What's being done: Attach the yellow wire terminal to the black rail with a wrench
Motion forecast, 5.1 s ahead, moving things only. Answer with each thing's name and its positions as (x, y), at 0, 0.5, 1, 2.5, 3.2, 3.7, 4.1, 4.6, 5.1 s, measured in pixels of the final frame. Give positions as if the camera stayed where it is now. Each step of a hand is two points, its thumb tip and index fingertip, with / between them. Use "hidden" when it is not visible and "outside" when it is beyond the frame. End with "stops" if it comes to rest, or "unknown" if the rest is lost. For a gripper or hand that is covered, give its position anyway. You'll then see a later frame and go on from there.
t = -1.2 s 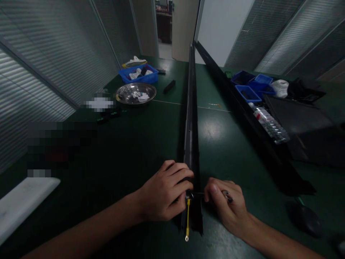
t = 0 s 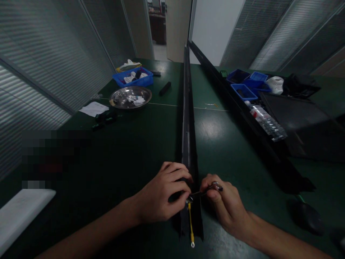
small metal wrench: (206, 190) (201, 179) (203, 179) (211, 206) (209, 203) (206, 199) (204, 197) (209, 196) (212, 202)
left hand: (189, 194)/(194, 198) (196, 189)/(193, 192) (199, 189)/(195, 193) (197, 199)/(204, 201) (197, 201)/(200, 203) (195, 202)/(196, 202) (196, 203)/(196, 201) (196, 196)/(199, 200) (196, 198)/(199, 202)
right hand: (209, 191)/(202, 194) (201, 175)/(197, 189) (201, 174)/(199, 189) (211, 204)/(205, 211) (210, 204)/(202, 209) (201, 204)/(197, 205) (205, 198)/(198, 207) (206, 194)/(200, 199) (208, 199)/(202, 203)

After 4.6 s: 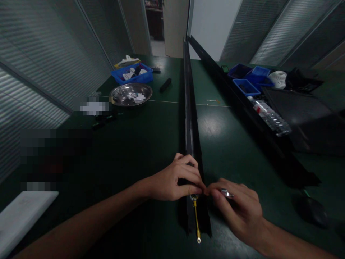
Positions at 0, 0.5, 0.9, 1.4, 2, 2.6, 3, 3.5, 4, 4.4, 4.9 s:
small metal wrench: (217, 193) (219, 198) (218, 197) (216, 196) (218, 195) (216, 197) (214, 196) (213, 204) (217, 198) stops
right hand: (213, 191)/(208, 196) (215, 195)/(210, 199) (213, 194)/(208, 198) (210, 195)/(206, 200) (216, 193)/(209, 200) (213, 192)/(208, 196) (210, 195)/(206, 199) (214, 209)/(204, 210) (216, 193)/(209, 199) (215, 193)/(210, 200) (211, 197)/(207, 202)

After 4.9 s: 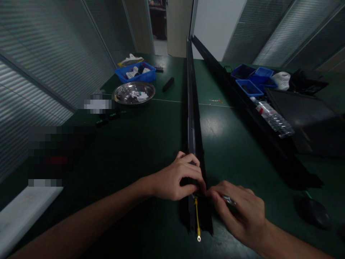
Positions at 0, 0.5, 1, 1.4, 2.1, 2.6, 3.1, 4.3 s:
right hand: (214, 194)/(209, 199) (218, 207)/(206, 205) (217, 190)/(212, 196) (216, 191)/(212, 196) (212, 203)/(205, 202) (218, 189)/(211, 193) (215, 191)/(210, 195) (210, 205)/(204, 204)

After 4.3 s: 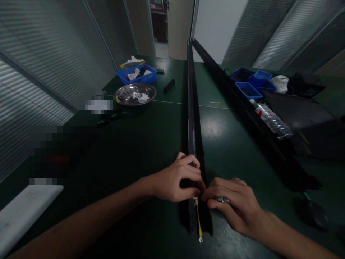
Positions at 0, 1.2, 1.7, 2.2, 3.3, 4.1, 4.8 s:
small metal wrench: (215, 199) (215, 198) (220, 200) (218, 195) (220, 194) (217, 193) (215, 187)
yellow wire with ring terminals: (198, 219) (199, 223) (205, 224) (205, 225) (206, 228) (204, 225) (206, 222)
left hand: (200, 194)/(203, 196) (198, 189)/(200, 195) (200, 192)/(204, 197) (201, 189)/(204, 193) (208, 217)/(206, 202) (207, 217)/(205, 201) (205, 212)/(204, 198)
right hand: (210, 205)/(204, 204) (213, 200)/(210, 211) (217, 215)/(213, 214) (217, 204)/(209, 200) (207, 202)/(207, 192) (205, 202)/(204, 189) (202, 197)/(200, 185)

